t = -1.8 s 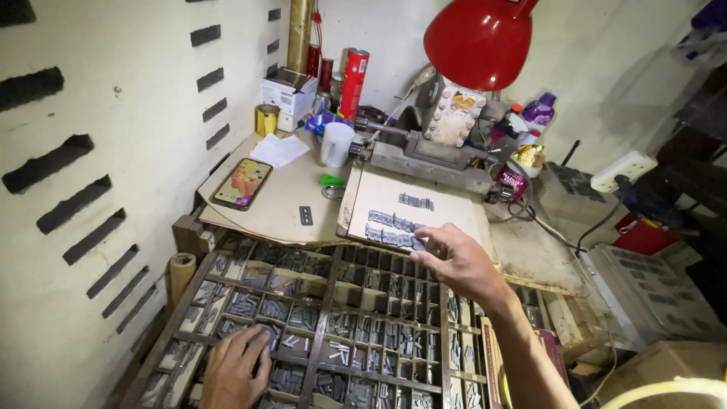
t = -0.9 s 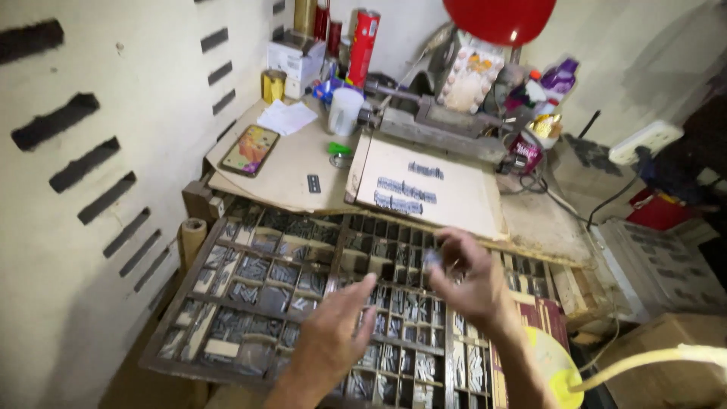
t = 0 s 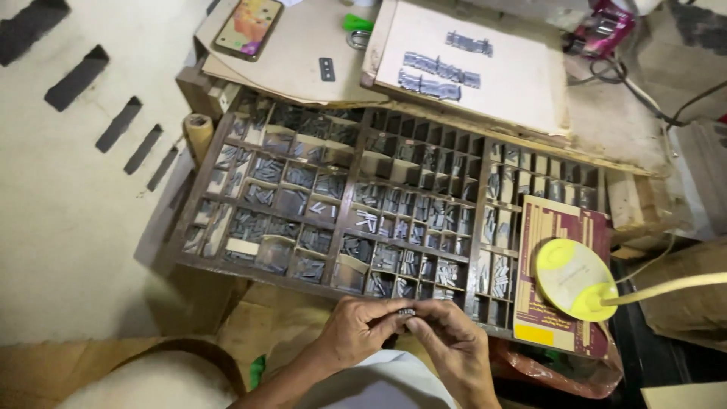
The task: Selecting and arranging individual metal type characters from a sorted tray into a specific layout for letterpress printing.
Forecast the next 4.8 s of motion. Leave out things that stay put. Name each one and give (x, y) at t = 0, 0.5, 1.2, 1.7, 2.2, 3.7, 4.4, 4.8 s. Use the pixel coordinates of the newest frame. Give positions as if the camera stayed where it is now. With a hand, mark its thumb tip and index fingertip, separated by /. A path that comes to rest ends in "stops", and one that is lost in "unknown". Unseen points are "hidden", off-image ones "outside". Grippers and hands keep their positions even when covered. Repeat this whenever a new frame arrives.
short bunch of metal type: (406, 312) (389, 303) (297, 253) (307, 253) (326, 263) (321, 270) (320, 270) (329, 272)
left hand: (406, 319)/(411, 298) (395, 309)/(402, 295) (294, 263)/(303, 244) (306, 257)/(312, 237) (323, 269)/(332, 253) (323, 276)/(331, 259) (324, 274)/(329, 253) (330, 277)/(333, 257)
right hand: (412, 327)/(411, 305) (408, 305)/(408, 306) (311, 152)/(311, 158) (325, 258)/(315, 244) (333, 266)/(330, 260) (344, 252)/(338, 260) (335, 268)/(325, 265) (350, 284)/(343, 266)

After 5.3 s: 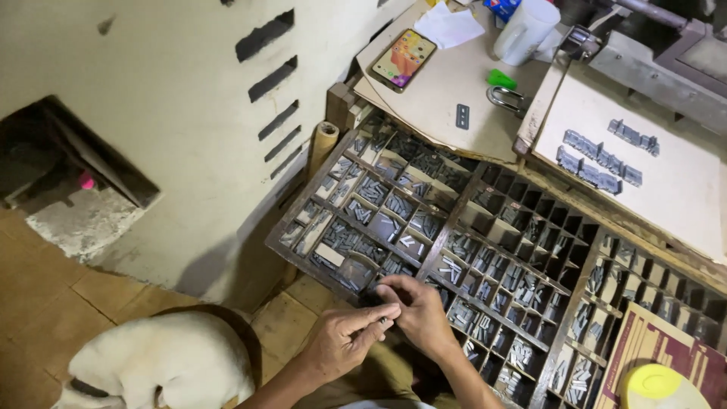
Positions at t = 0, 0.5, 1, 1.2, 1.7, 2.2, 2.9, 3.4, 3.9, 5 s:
left hand: (388, 323)/(397, 306) (390, 324)/(400, 298) (393, 326)/(402, 301) (397, 331)/(404, 307) (397, 269)/(397, 280) (365, 159)/(366, 149) (530, 192)/(533, 150) (591, 181)/(590, 170) (664, 145)/(683, 132) (613, 147)/(610, 146)
right hand: (380, 293)/(375, 290) (394, 326)/(389, 310) (426, 326)/(423, 303) (399, 333)/(396, 314) (424, 301)/(421, 288) unknown

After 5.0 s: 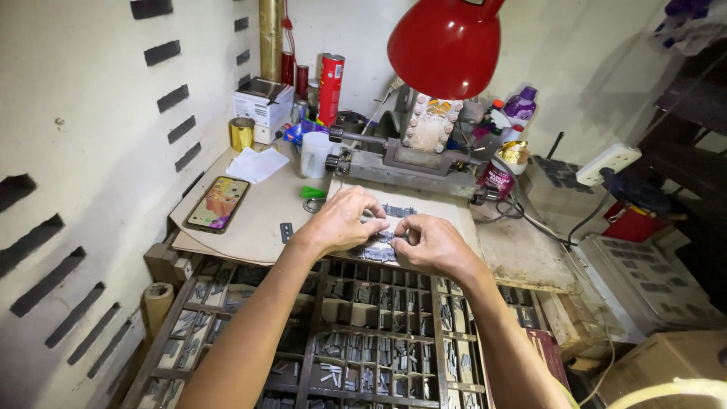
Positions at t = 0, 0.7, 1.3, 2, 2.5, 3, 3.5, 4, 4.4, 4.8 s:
long bunch of metal type: (384, 254) (384, 254) (374, 255) (390, 257) (399, 260) (397, 292) outside outside outside outside
left hand: (380, 226)/(381, 224) (394, 221)/(399, 208) (354, 264)/(354, 246) (354, 265)/(360, 240) (352, 280)/(358, 238) (371, 307)/(383, 276) outside outside outside outside
right hand: (396, 245)/(396, 241) (444, 252)/(442, 241) (380, 269)/(376, 246) (388, 268)/(383, 252) (387, 268)/(405, 257) (387, 298)/(395, 272) outside outside outside (223, 306)/(224, 308)

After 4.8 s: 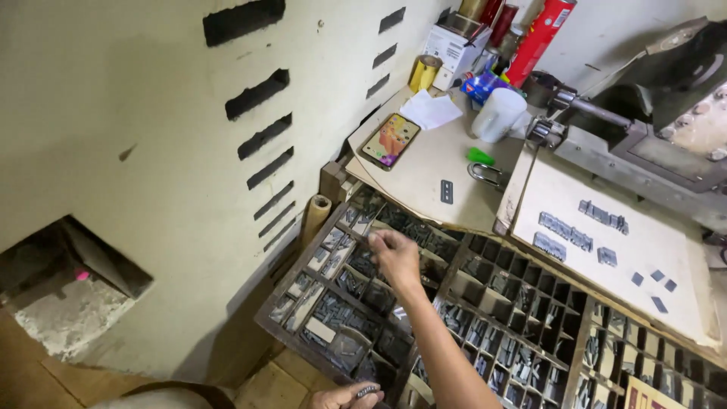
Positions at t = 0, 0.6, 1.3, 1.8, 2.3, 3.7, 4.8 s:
long bunch of metal type: (367, 391) (392, 395) (430, 401) (412, 404) (390, 402) (396, 403) (402, 404)
right hand: (373, 237)/(371, 239) (479, 366)/(478, 359) outside/(445, 398) (454, 399)/(448, 401) (460, 335)/(456, 325) (475, 372)/(473, 362) outside/(428, 404)

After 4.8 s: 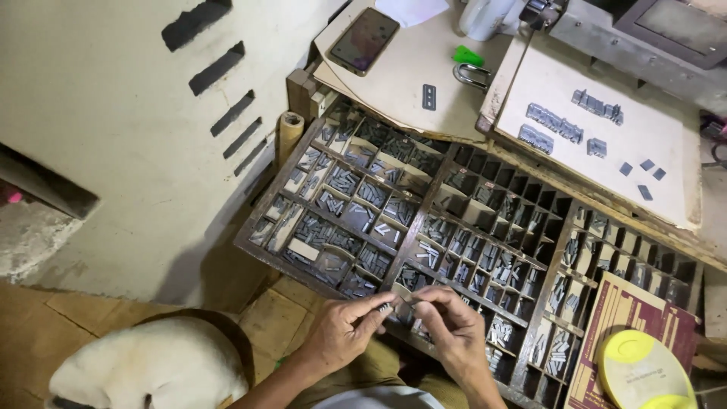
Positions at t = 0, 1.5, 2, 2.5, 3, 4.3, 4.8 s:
long bunch of metal type: (384, 308) (378, 319) (355, 306) hidden hidden hidden hidden
left hand: (385, 314)/(395, 290) (371, 324)/(387, 301) (356, 306)/(369, 293) (337, 269)/(352, 260) (379, 295)/(385, 272) unknown
right hand: (418, 311)/(409, 306) (385, 325)/(378, 314) (371, 213)/(370, 224) (371, 190)/(368, 186) (381, 305)/(378, 282) (570, 201)/(578, 187) (532, 154)/(556, 146)

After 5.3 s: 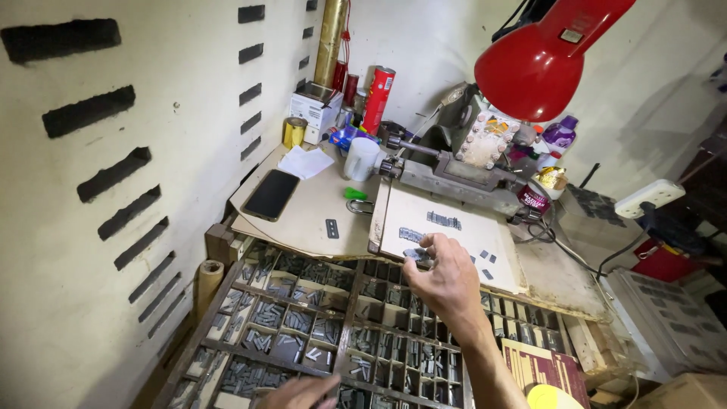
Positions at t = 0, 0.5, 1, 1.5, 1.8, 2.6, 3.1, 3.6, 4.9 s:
medium bunch of metal type: (417, 256) (407, 313) outside outside outside outside outside outside outside
left hand: (341, 399)/(340, 373) (391, 313)/(405, 295) outside/(373, 403) outside outside outside outside outside outside
right hand: (410, 260)/(419, 255) (396, 320)/(401, 293) outside outside (440, 408)/outside outside (387, 406)/(383, 407) (377, 403)/(369, 400) (384, 405)/(392, 374)

